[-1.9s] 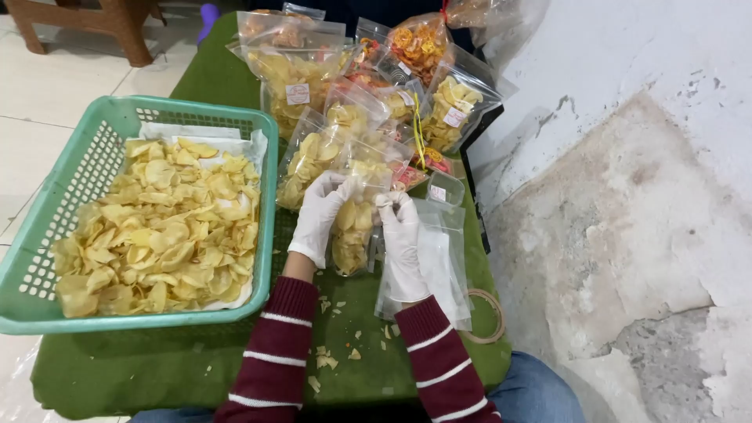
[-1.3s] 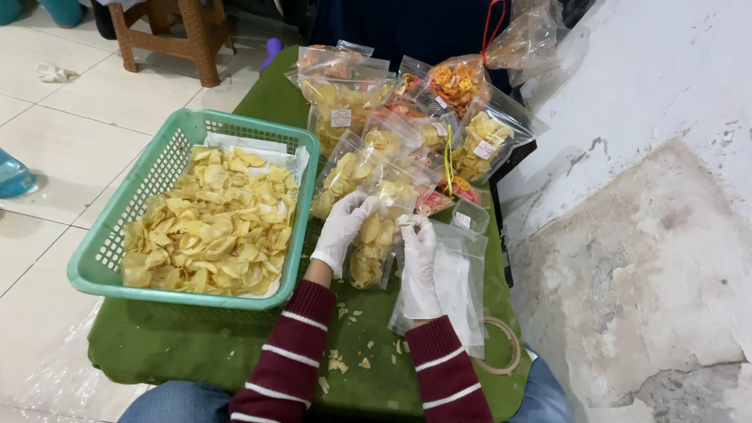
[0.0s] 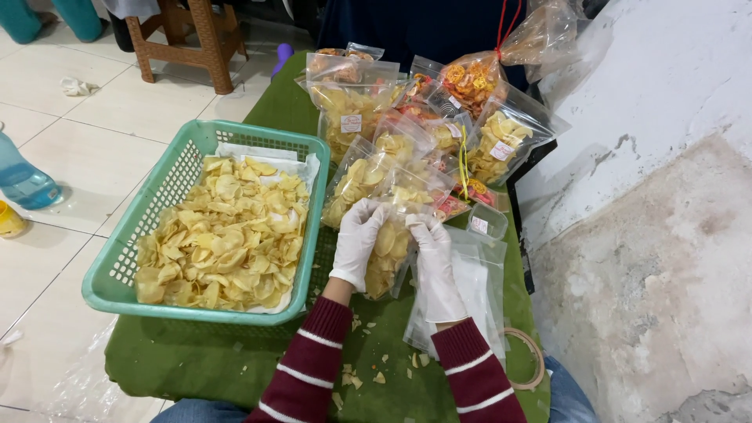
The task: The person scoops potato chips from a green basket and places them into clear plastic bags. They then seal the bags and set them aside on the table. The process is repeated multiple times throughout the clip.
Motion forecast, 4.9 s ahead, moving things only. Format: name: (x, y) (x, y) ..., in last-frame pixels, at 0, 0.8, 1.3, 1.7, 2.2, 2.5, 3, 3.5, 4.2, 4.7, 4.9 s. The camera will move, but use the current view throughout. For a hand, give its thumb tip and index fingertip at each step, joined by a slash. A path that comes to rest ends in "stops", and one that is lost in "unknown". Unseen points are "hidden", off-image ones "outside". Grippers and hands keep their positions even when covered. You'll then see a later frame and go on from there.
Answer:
clear zip bag of potato chips: (388, 251) (391, 258) (388, 264) (390, 267) (390, 262) (392, 261) (395, 264) (396, 261) (389, 245) stops
left hand: (388, 206)/(389, 211) (396, 211)/(395, 216) (410, 223)/(408, 218) (408, 225)/(403, 218) (406, 222)/(404, 218) (402, 221)/(398, 221) (404, 223)/(399, 224) (401, 214)/(396, 215) (387, 202)/(383, 206) (396, 206)/(395, 204) (403, 210)/(400, 205)
right hand: (411, 215)/(414, 214) (416, 223)/(422, 227) (406, 224)/(410, 222) (410, 228)/(414, 226) (413, 225)/(417, 223) (417, 226)/(421, 225) (420, 225)/(418, 221) (424, 224)/(424, 224) (409, 206)/(411, 206) (405, 207)/(408, 208) (402, 208)/(406, 208)

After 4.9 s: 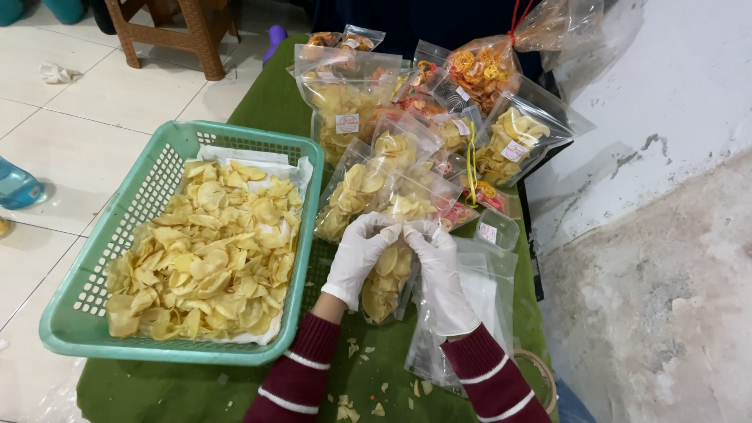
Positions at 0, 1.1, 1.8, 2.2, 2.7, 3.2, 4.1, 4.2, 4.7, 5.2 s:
clear zip bag of potato chips: (387, 270) (389, 260) (401, 222) (419, 130) (405, 141) stops
empty clear zip bag: (472, 314) (472, 314) (472, 314) (472, 314) (472, 314) (459, 312) (503, 173) (453, 170) (395, 221) (408, 227)
left hand: (404, 226)/(401, 220) (386, 212)/(384, 213) (354, 196)/(354, 179) (376, 202)/(369, 188) (406, 243)/(405, 220) (404, 254)/(407, 224) (414, 226)/(408, 209) (421, 230)/(396, 179) (435, 257)/(382, 175) (443, 279)/(405, 182)
right hand: (403, 224)/(407, 224) (413, 217)/(419, 219) (393, 248)/(405, 223) (415, 132)/(433, 124) (437, 136)/(462, 116) (442, 294)/(450, 259) (543, 196)/(552, 210) (465, 206)/(479, 210) (408, 242)/(418, 243) (427, 229)/(428, 230)

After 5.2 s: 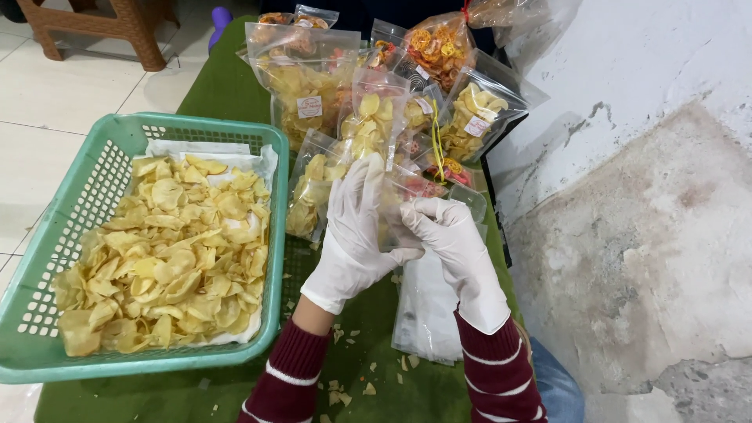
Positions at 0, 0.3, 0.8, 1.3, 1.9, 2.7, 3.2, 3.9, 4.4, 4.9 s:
empty clear zip bag: (388, 206) (390, 206) (389, 205) (368, 194) (378, 196) (368, 191) (367, 193) (387, 205) (410, 218) (431, 229)
left hand: (424, 256)/(378, 162) (423, 258)/(381, 162) (425, 259)/(384, 160) (416, 217)/(378, 164) (398, 215)/(387, 188) (377, 205)/(377, 187) (381, 205)/(380, 186) (370, 204)/(369, 201) (385, 203)/(379, 203) (387, 214)/(385, 218)
right hand: (403, 208)/(404, 210) (402, 213)/(401, 209) (399, 211)/(395, 209) (440, 183)/(436, 187) (393, 202)/(397, 201) (383, 205)/(385, 194) (379, 206)/(382, 194) (368, 214)/(371, 199) (399, 220)/(408, 204) (408, 201)/(408, 200)

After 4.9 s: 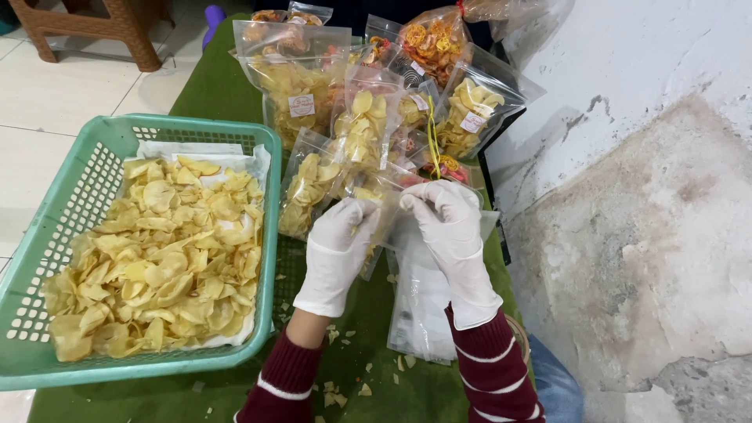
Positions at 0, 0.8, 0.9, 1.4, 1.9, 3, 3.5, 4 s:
empty clear zip bag: (418, 228) (411, 240) (411, 241) (406, 258) (404, 254) (406, 250) (388, 189) (387, 180)
left hand: (377, 212)/(376, 217) (371, 205)/(365, 223) (367, 205)/(364, 223) (364, 206)/(365, 218) (381, 205)/(375, 200) (369, 205)/(368, 213) (378, 198)/(370, 204) (351, 197)/(353, 200)
right hand: (399, 199)/(400, 198) (388, 205)/(393, 200) (391, 204)/(395, 206) (385, 207)/(388, 212) (390, 200)/(392, 204) (381, 206)/(383, 202) (409, 193)/(412, 190) (364, 223)/(369, 201)

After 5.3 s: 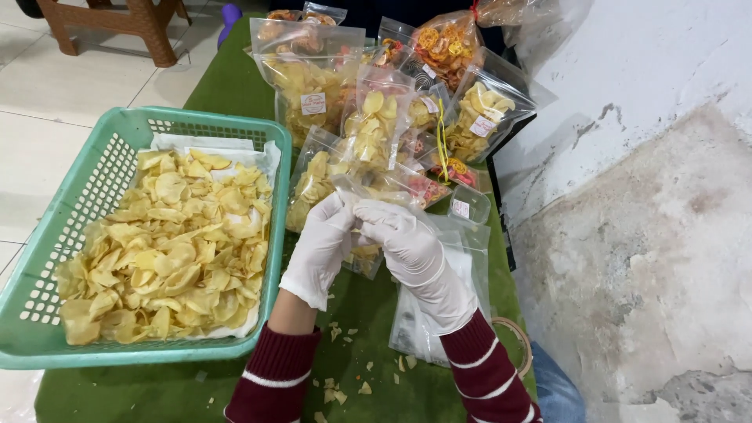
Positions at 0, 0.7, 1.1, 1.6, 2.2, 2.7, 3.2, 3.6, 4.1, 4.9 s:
empty clear zip bag: (385, 202) (382, 193) (383, 188) (381, 182) (377, 178) (385, 181) (387, 185) (391, 177) (382, 193) (366, 202)
left hand: (365, 200)/(364, 208) (369, 211)/(373, 219) (375, 217)/(376, 214) (381, 218)/(380, 224) (376, 217)/(370, 224) (357, 205)/(353, 217) (393, 215)/(384, 232) (399, 221)/(395, 236) (394, 227)/(396, 237) (340, 196)/(368, 155)
right hand: (359, 231)/(353, 212) (377, 226)/(377, 200) (364, 221)/(369, 194) (380, 209)/(380, 193) (380, 205)/(387, 216) (400, 203)/(401, 206) (396, 201)/(407, 160) (418, 197)/(422, 155) (401, 192)/(404, 164) (391, 196)/(402, 164)

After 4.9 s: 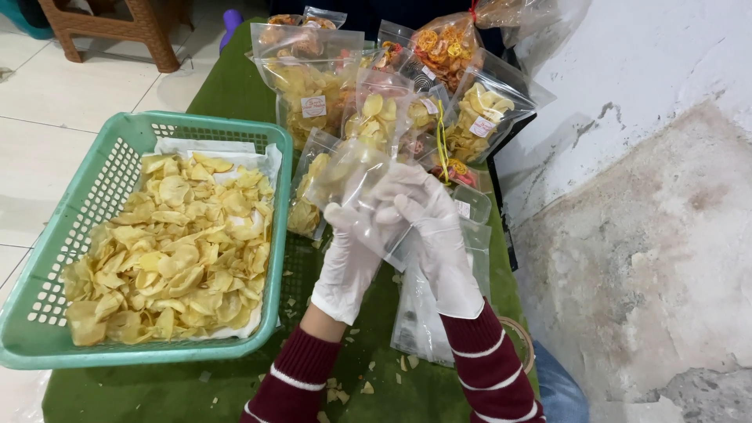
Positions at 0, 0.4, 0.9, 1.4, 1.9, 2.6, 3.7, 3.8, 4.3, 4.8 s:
empty clear zip bag: (367, 202) (333, 205) (316, 197) (319, 198) (333, 196) (327, 192) (367, 216) (374, 216) (385, 224) (438, 203)
left hand: (341, 196)/(369, 156) (313, 202)/(316, 159) (329, 224)/(328, 164) (281, 202)/(326, 165) (389, 290)/(325, 196) (331, 209)/(346, 166) (367, 207)/(384, 197) (383, 224)/(388, 195) (367, 251)/(395, 211) (352, 203)/(374, 178)
right hand: (392, 196)/(402, 164) (367, 216)/(368, 186) (363, 216)/(363, 204) (396, 249)/(389, 228) (367, 276)/(349, 220) (355, 282)/(338, 219) (429, 251)/(354, 239) (413, 257)/(347, 251) (378, 305)/(357, 262) (426, 228)/(449, 158)

